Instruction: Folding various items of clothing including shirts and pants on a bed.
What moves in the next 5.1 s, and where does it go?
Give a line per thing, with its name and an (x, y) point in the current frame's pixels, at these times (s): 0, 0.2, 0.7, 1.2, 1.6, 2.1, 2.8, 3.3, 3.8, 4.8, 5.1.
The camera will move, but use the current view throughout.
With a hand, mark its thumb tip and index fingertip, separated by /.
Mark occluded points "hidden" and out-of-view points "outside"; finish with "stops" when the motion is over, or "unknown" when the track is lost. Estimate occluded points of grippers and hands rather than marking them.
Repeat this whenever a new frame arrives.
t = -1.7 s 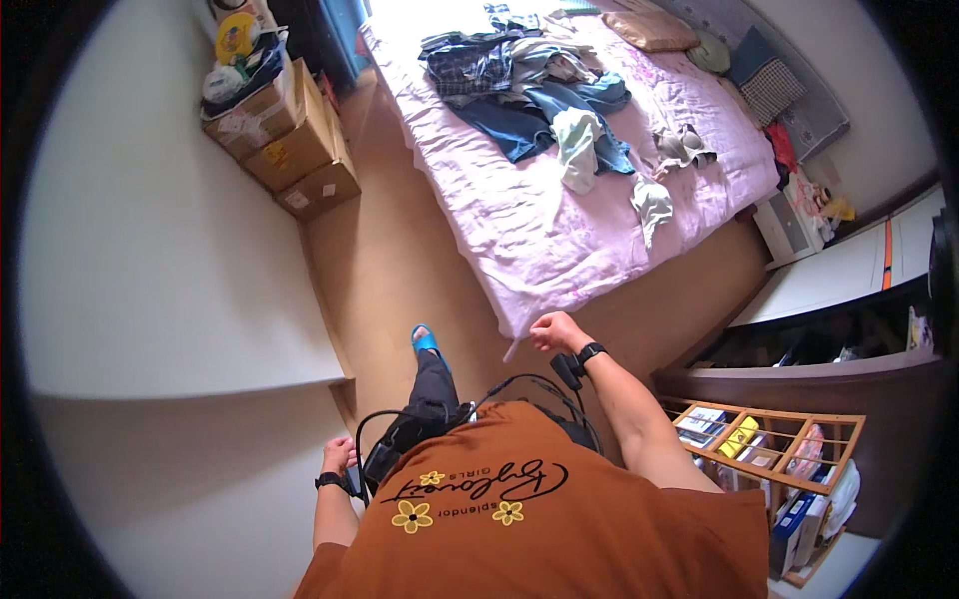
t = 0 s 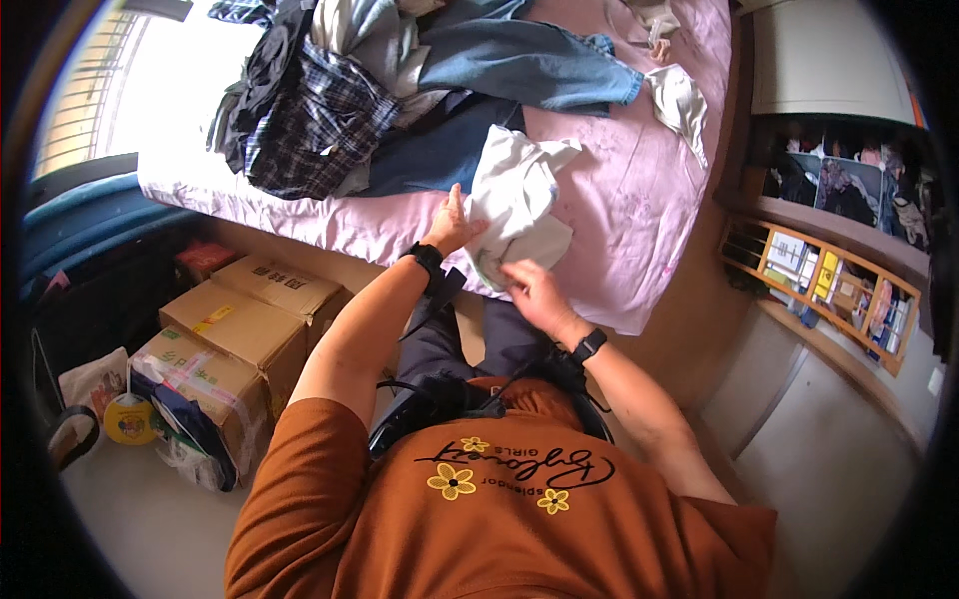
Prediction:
white T-shirt with green print: (515, 202) (521, 205) (508, 219) (502, 250) (488, 293) (265, 444) (342, 199) (349, 189) (489, 201) (548, 219) (542, 213)
left hand: (487, 223)/(455, 182) (487, 228)/(483, 202) (474, 242)/(491, 230) (455, 316)/(477, 272) (444, 343)/(448, 338) (136, 424)/(95, 309) (77, 233)/(76, 191) (111, 209)/(115, 171) (288, 142)/(293, 119) (444, 268)/(441, 259) (456, 246)/(445, 247)
right hand: (516, 282)/(506, 266) (552, 218)/(564, 200) (498, 264)/(500, 242) (542, 296)/(534, 281) (545, 293)/(543, 279) (474, 249)/(448, 241) (596, 218)/(587, 207) (603, 249)/(581, 211) (716, 200)/(706, 191) (667, 298)/(672, 292) (629, 184)/(634, 180)

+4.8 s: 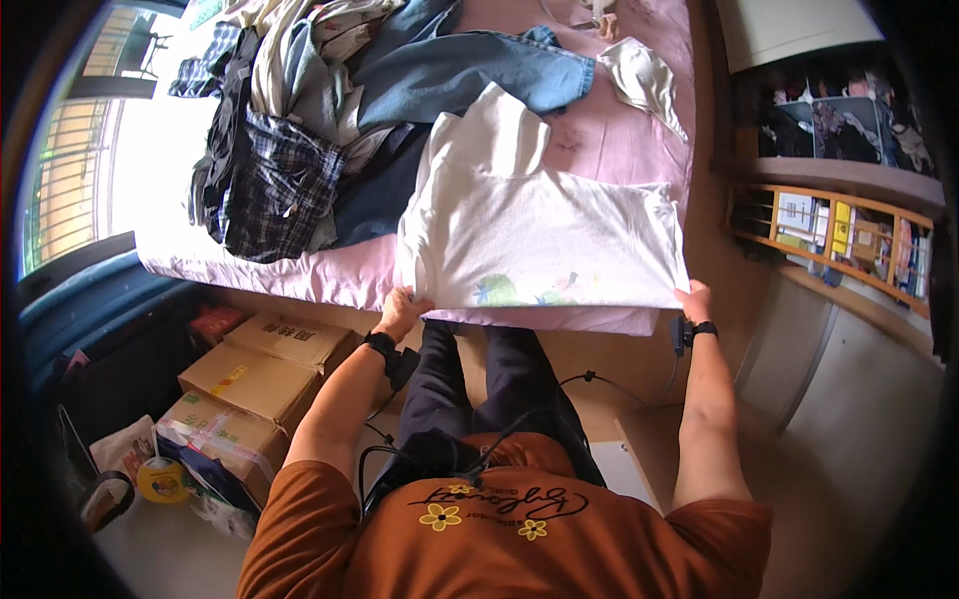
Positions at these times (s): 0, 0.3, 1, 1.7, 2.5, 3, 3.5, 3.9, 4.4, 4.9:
white T-shirt with green print: (532, 232) (516, 228) (467, 234) (480, 235) (510, 245) (529, 246) (550, 241) (585, 247) (580, 244) (568, 240)
left hand: (431, 304)/(428, 295) (439, 279)/(430, 281) (439, 302)/(437, 300) (432, 218)/(423, 216) (383, 262)/(387, 255) (484, 264)/(487, 238) (480, 239)/(467, 227) (578, 273)/(577, 251) (558, 248)/(544, 235) (530, 252)/(528, 244)
right hand: (675, 290)/(680, 282) (606, 179)/(611, 173) (461, 115)/(460, 108) (466, 164)/(461, 158) (434, 276)/(428, 232) (533, 253)/(521, 249) (546, 266)/(561, 250) (627, 259)/(615, 252) (624, 206)/(628, 197) (634, 194)/(628, 188)

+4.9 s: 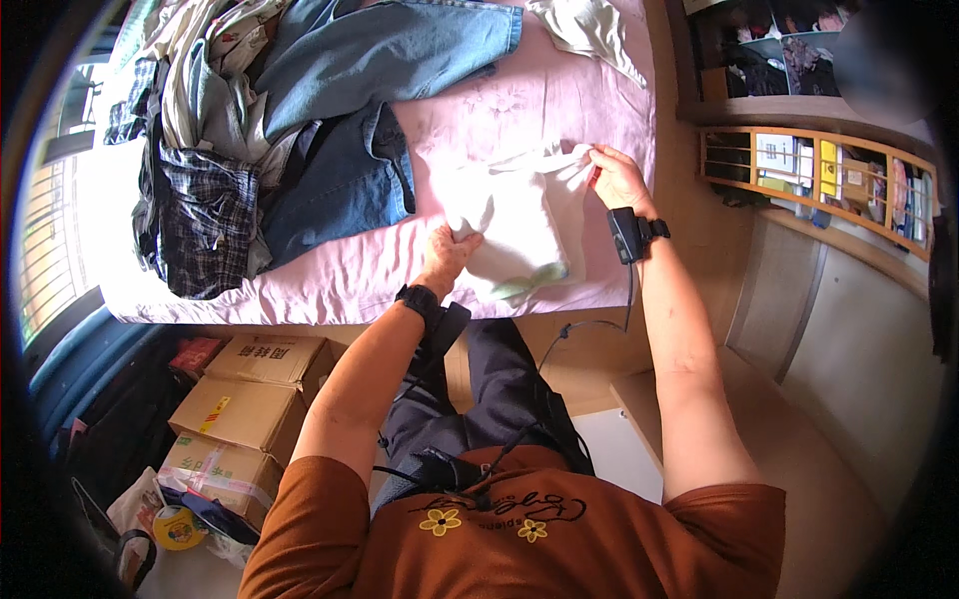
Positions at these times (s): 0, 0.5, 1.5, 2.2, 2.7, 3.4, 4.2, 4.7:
white T-shirt with green print: (517, 217) (507, 221) (558, 195) (559, 179) stops
black T-shirt: (151, 172) (151, 172) (151, 172) (150, 186) (129, 207) (176, 236) (365, 220) (381, 221)
left hand: (480, 235)/(478, 226) (474, 244)/(469, 232) (340, 235)/(319, 223) (183, 235)/(151, 235) (154, 253)/(152, 248) (183, 381)/(183, 365) (279, 323)/(274, 305) (369, 280)/(368, 257)
right hand: (591, 152)/(583, 146) (537, 209)/(549, 205) (598, 228)/(610, 215) (264, 201)/(258, 163) (226, 189)/(222, 145) (224, 128)/(225, 99) (482, 202)/(491, 177) (471, 138)/(476, 136)

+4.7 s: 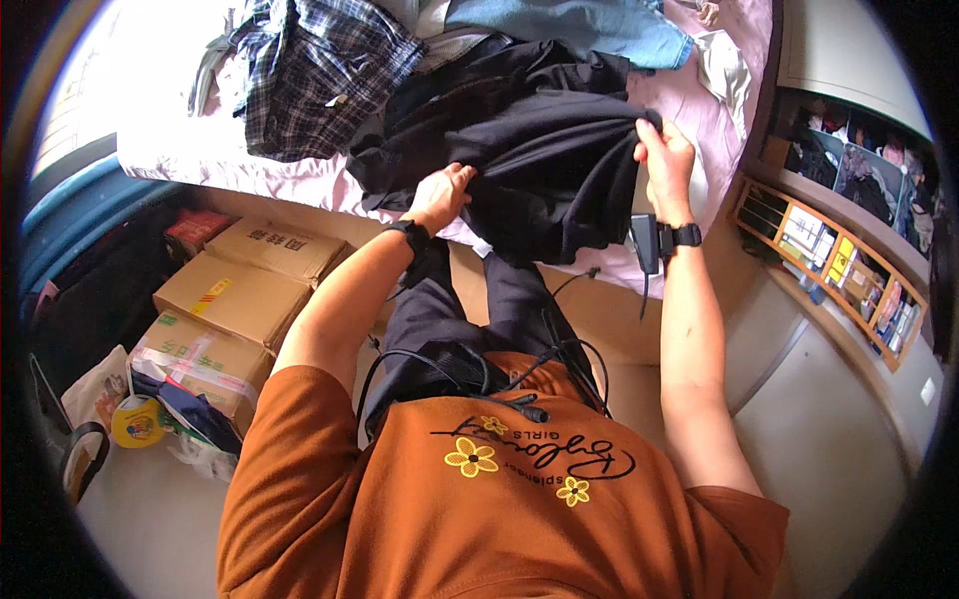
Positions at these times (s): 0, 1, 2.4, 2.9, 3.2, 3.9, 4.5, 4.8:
black T-shirt: (517, 150) (516, 144) (592, 195) (527, 183) (538, 123) (549, 155) (530, 169) (532, 133)
left hand: (465, 198)/(471, 176) (446, 150)/(444, 123) (532, 230)/(553, 195) (393, 139)/(393, 113) (465, 110)/(469, 121) (513, 179)/(524, 142) (501, 184)/(514, 170) (335, 106)/(351, 112)
right hand: (639, 124)/(639, 124) (606, 181)/(607, 175) (591, 167)/(591, 141) (700, 166)/(690, 159) (649, 146)/(642, 142) (533, 163)/(519, 151) (523, 172)/(506, 156) (731, 139)/(729, 118)

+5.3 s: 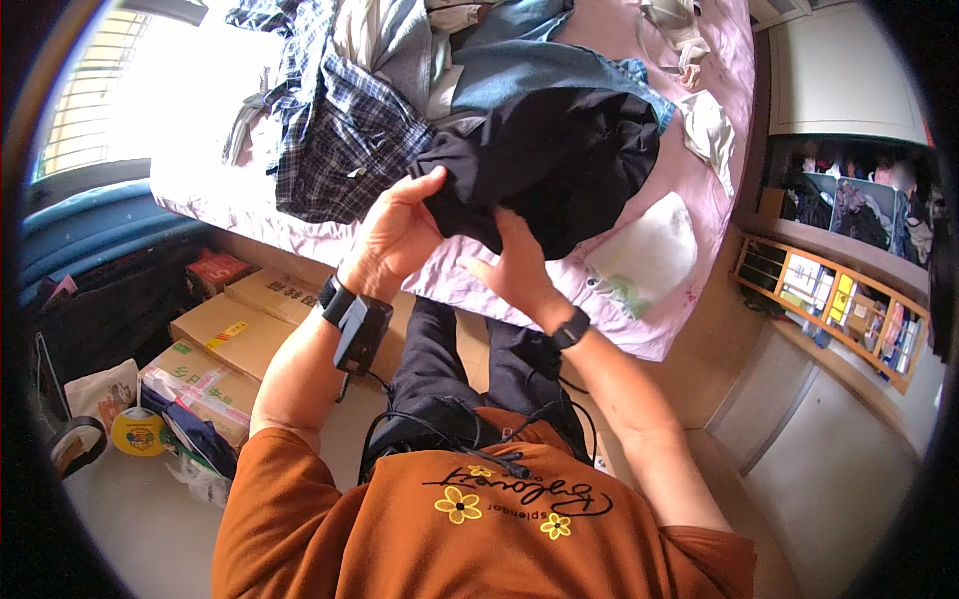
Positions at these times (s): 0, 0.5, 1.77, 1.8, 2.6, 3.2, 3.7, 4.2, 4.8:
black T-shirt: (542, 165) (529, 158) (523, 176) (522, 193) (605, 151) (629, 165) (599, 208) (607, 237) (591, 291)
left hand: (434, 169)/(455, 163) (426, 137)/(404, 92) outside (227, 23)/(247, 0) (126, 58)/(148, 4) (160, 267)/(104, 204) (127, 186)/(94, 175) (164, 240)/(139, 224) (159, 275)/(136, 266)
right hand: (474, 256)/(495, 207) (672, 225)/(677, 207) (749, 300)/(741, 245) (743, 300)/(735, 250) (875, 208)/(872, 187) (911, 218)/(904, 194) (874, 236)/(874, 220) (854, 235)/(853, 231) (844, 312)/(828, 294)

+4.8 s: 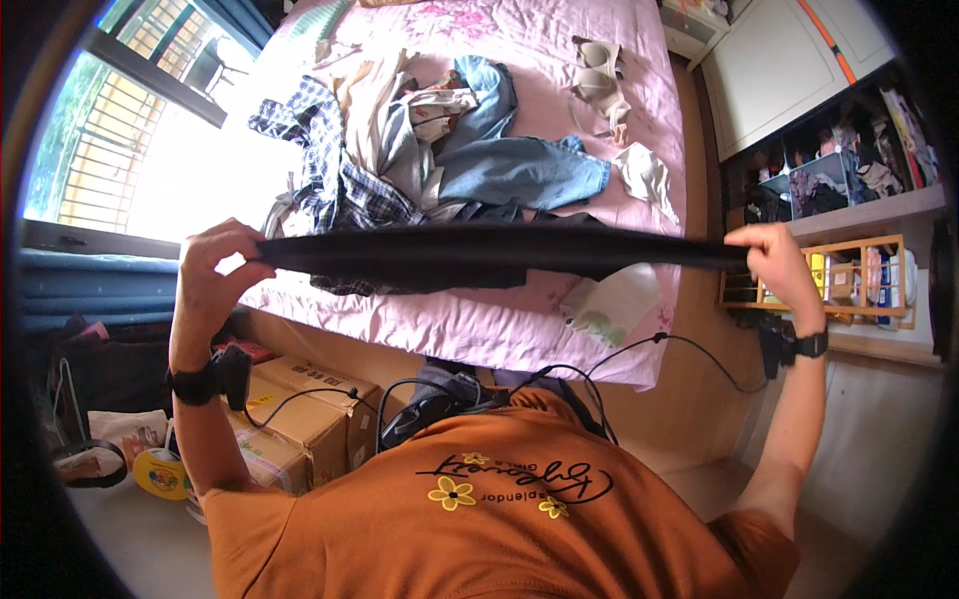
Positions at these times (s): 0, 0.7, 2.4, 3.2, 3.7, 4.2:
black T-shirt: (502, 252) (490, 215) (514, 145) (597, 301) (539, 226) (512, 251)
left hand: (264, 271)/(250, 261) (259, 158)/(256, 156) (267, 3)/outside (404, 357)/(461, 330) (485, 196)/(484, 145) (490, 185)/(480, 163)
right hand: (755, 251)/(734, 244) (726, 158)/(715, 159) (848, 51)/(838, 39) (785, 211)/(774, 205) (602, 165)/(602, 158) (507, 261)/(515, 239)

